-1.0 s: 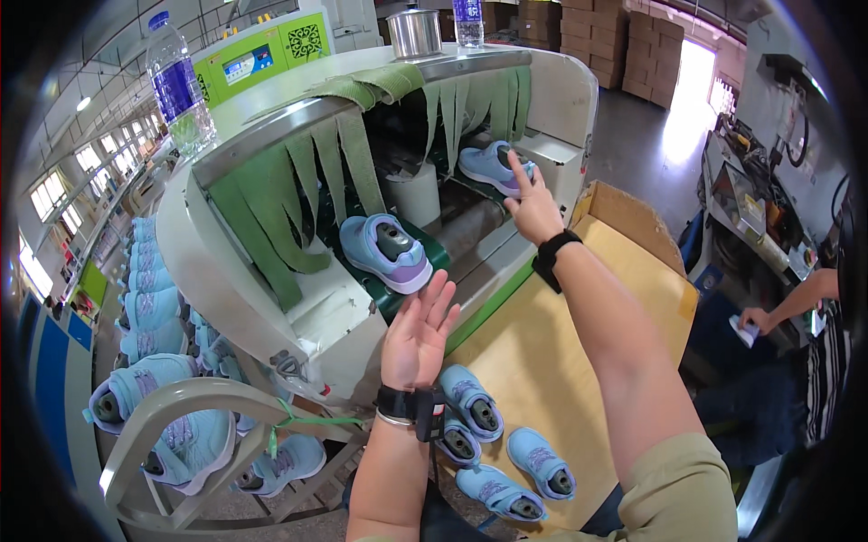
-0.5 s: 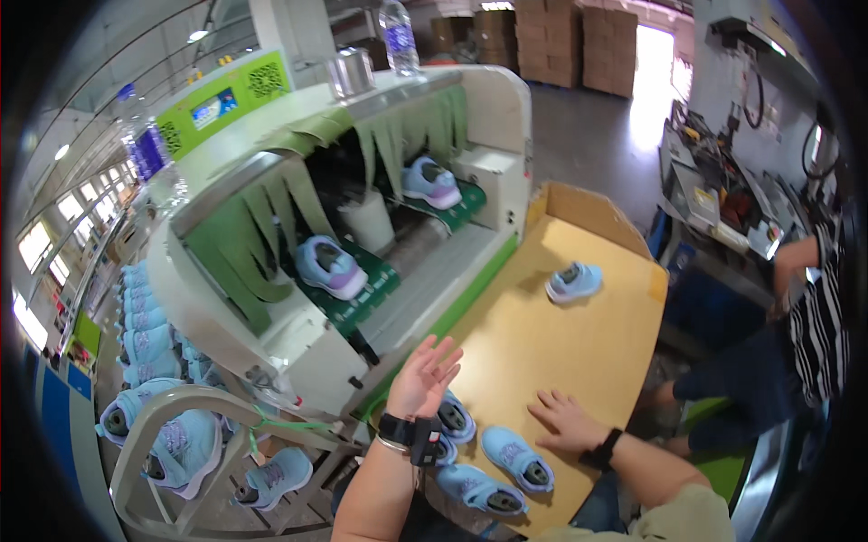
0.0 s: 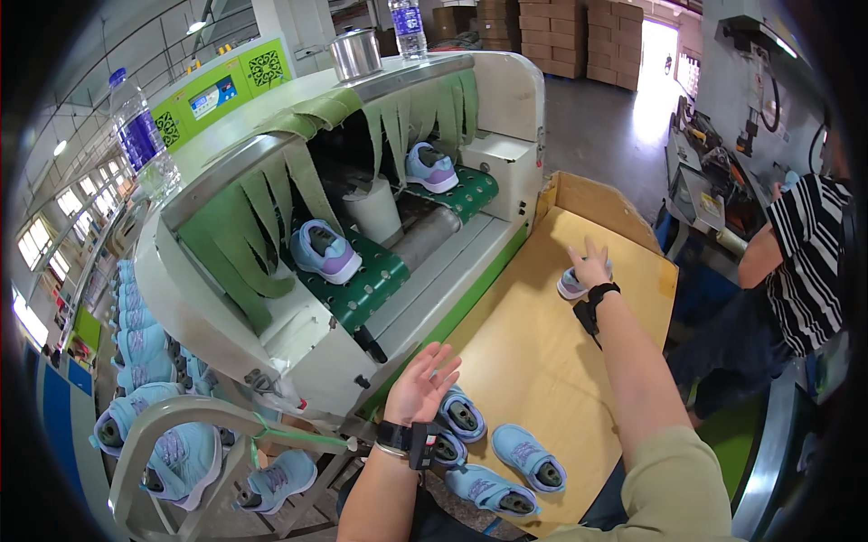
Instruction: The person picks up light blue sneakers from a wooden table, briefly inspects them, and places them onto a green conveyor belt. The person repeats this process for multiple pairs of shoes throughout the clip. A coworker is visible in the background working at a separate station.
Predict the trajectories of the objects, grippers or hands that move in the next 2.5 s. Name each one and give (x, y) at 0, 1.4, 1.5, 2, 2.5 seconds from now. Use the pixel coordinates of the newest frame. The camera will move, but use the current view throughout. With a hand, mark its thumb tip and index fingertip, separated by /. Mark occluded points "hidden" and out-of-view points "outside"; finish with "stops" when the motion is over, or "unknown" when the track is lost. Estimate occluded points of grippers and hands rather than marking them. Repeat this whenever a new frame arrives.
light blue sneaker: (578, 280) (488, 365) (488, 365) (475, 379) (476, 380)
left hand: (428, 356)/(437, 346) (435, 361)/(440, 350) (432, 364)/(438, 352) (445, 366)/(452, 356) (448, 369)/(454, 359)
right hand: (571, 257)/(587, 241) (502, 381)/(500, 356) (506, 381)/(501, 357) (486, 413)/(487, 368) (506, 396)/(490, 373)

